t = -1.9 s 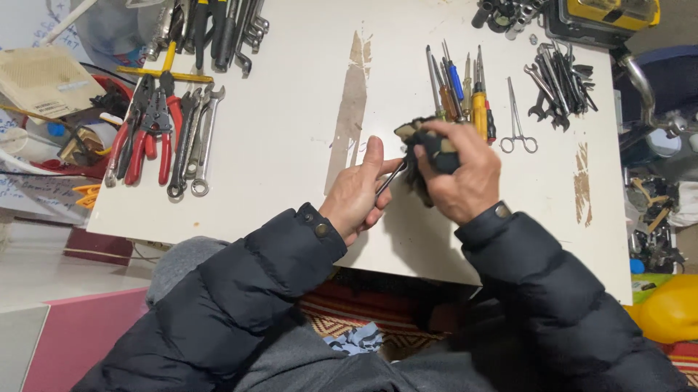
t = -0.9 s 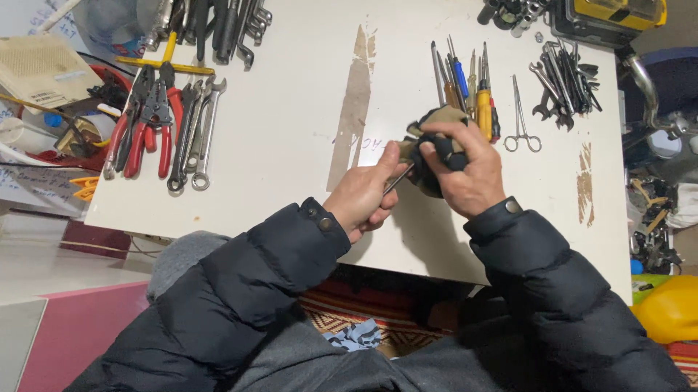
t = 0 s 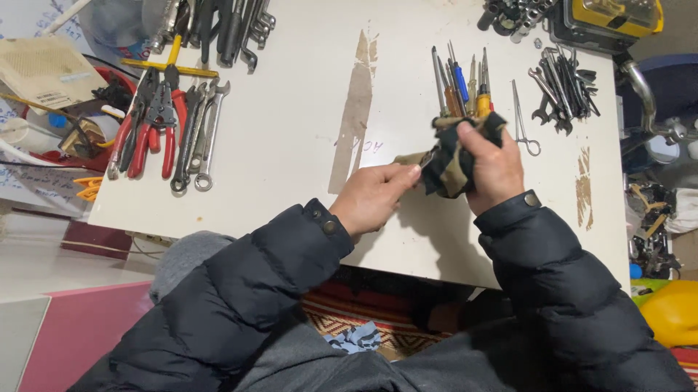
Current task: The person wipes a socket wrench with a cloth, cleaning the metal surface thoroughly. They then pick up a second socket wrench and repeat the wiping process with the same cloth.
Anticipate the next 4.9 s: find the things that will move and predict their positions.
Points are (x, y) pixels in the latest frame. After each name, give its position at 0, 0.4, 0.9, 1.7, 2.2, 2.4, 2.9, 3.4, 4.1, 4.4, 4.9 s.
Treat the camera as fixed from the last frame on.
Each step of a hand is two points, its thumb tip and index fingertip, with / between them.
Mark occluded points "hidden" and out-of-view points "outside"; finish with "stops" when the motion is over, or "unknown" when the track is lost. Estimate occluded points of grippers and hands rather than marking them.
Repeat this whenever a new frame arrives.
metal swivel-head socket wrench: (423, 162) (391, 145) (379, 113) (356, 78) (326, 74) (315, 81) (285, 58) (329, 99) (402, 145) (432, 164) (422, 179)
black and tan striped cloth: (458, 156) (433, 165) (434, 147) (420, 151) (397, 160) (383, 167) (385, 167) (437, 153) (428, 144) (451, 150) (432, 157)
left hand: (414, 166)/(418, 178) (423, 155)/(412, 168) (408, 125)/(399, 135) (392, 81)/(378, 101) (362, 74)/(332, 111) (348, 82)/(320, 112) (321, 55)/(309, 82) (357, 130)/(340, 125) (422, 178)/(419, 206) (416, 174)/(430, 187) (419, 181)/(419, 202)
right hand: (453, 118)/(460, 115) (442, 130)/(426, 123) (460, 151)/(463, 121) (447, 155)/(447, 172) (444, 181)/(472, 200) (433, 207)/(441, 211) (456, 195)/(451, 186) (499, 113)/(477, 120) (452, 160)/(451, 110) (452, 128)/(449, 112) (451, 139)/(447, 120)

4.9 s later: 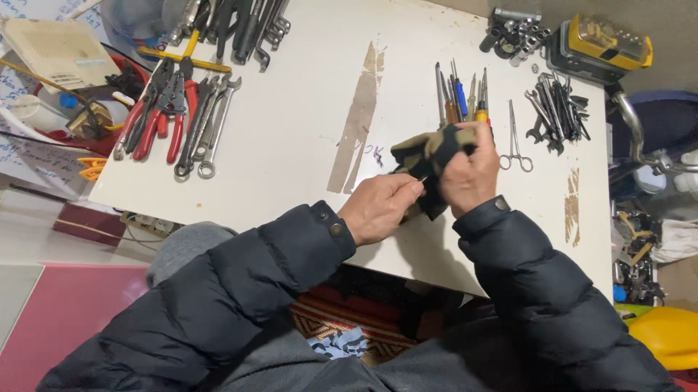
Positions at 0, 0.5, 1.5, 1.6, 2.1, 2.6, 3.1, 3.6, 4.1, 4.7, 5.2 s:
metal swivel-head socket wrench: (421, 180) (419, 180) (419, 173) (423, 172) (421, 166) (420, 171) (428, 159) (430, 166) (422, 161) (430, 162) (437, 155)
black and tan striped cloth: (432, 161) (431, 163) (423, 150) (423, 150) (428, 152) (424, 159) (429, 150) (433, 154) (442, 152) (440, 146) (447, 142)
left hand: (419, 181)/(416, 202) (417, 183)/(418, 202) (414, 178)/(419, 195) (417, 176)/(423, 193) (416, 168)/(430, 183) (415, 172)/(420, 189) (423, 161)/(437, 179) (424, 169)/(433, 187) (417, 157)/(425, 178) (420, 163)/(425, 183) (428, 157)/(431, 180)
right hand: (451, 145)/(448, 127) (453, 156)/(448, 132) (429, 150)/(426, 127) (435, 145)/(432, 124) (446, 147)/(432, 121) (436, 158)/(432, 115) (449, 146)/(459, 107) (445, 150)/(445, 117) (456, 142)/(458, 106) (451, 134)/(456, 108) (456, 126)/(476, 94)

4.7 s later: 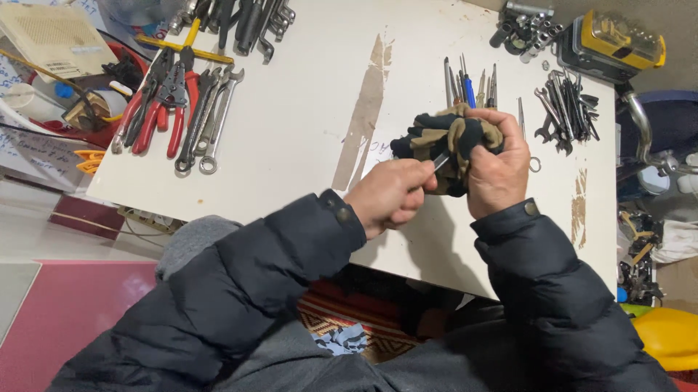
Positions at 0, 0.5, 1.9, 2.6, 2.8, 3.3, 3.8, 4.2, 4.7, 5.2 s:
metal swivel-head socket wrench: (438, 163) (447, 156) (431, 159) (422, 163) (433, 171) (418, 161) (412, 168) (414, 166) (418, 137) (419, 139)
black and tan striped cloth: (449, 147) (458, 143) (451, 135) (449, 149) (455, 155) (452, 153) (443, 149) (440, 155) (419, 179) (424, 179)
left hand: (428, 164)/(432, 184) (437, 158)/(440, 183) (425, 160)/(426, 183) (422, 172)/(419, 187) (427, 176)/(424, 193) (411, 133)/(418, 177) (411, 128)/(412, 195) (411, 136)/(420, 168) (400, 117)/(414, 142) (403, 125)/(422, 160)
right hand: (461, 135)/(468, 108) (468, 127)/(490, 94) (473, 137)/(470, 93) (452, 156)/(448, 126) (470, 143)/(465, 116) (462, 157)/(455, 126) (441, 163)/(452, 129) (450, 158)/(444, 130) (419, 182)/(412, 145) (405, 171)/(414, 144)

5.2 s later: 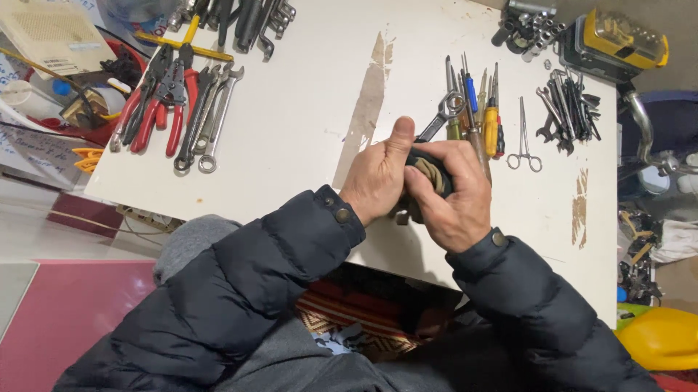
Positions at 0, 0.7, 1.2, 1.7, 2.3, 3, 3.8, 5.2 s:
metal swivel-head socket wrench: (421, 137) (427, 141) (428, 141) (423, 162) (423, 161) (422, 162) (403, 167) (414, 169)
black and tan striped cloth: (425, 177) (427, 187) (426, 180) (452, 152) (451, 156) (447, 159) (433, 169) (451, 151)
left hand: (405, 123)/(423, 158) (416, 129)/(413, 157) (417, 136)/(410, 164) (420, 143)/(413, 168) (418, 140)/(412, 167) (419, 143)/(411, 170) (404, 146)/(413, 155) (409, 130)/(427, 176)
right hand: (406, 170)/(416, 143) (414, 163)/(414, 156) (417, 159)/(419, 150) (450, 134)/(457, 127) (448, 138)/(451, 131) (441, 145)/(445, 137) (424, 157)/(428, 145) (445, 133)/(457, 125)

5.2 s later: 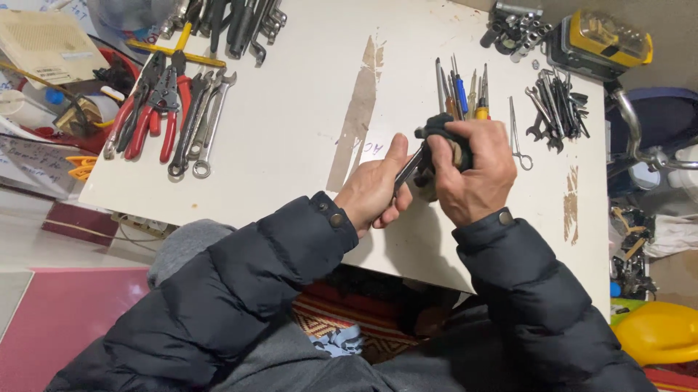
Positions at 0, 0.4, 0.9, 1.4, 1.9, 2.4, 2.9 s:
metal swivel-head socket wrench: (407, 169) (395, 176) (407, 133) (393, 117) (376, 80) (374, 87) (370, 88)
black and tan striped cloth: (442, 150) (419, 166) (431, 150) (411, 164) (402, 163) (431, 151) (399, 173)
left hand: (400, 131)/(419, 176) (395, 128)/(414, 178) (416, 137)/(417, 151) (410, 132)/(404, 137) (395, 94)/(393, 95) (392, 104)/(390, 106) (393, 103)/(390, 109)
right hand: (436, 133)/(447, 125) (410, 158)/(411, 154) (422, 158)/(435, 132) (438, 158)/(452, 131) (446, 156)/(445, 153) (465, 131)/(471, 128) (424, 170)/(422, 164)

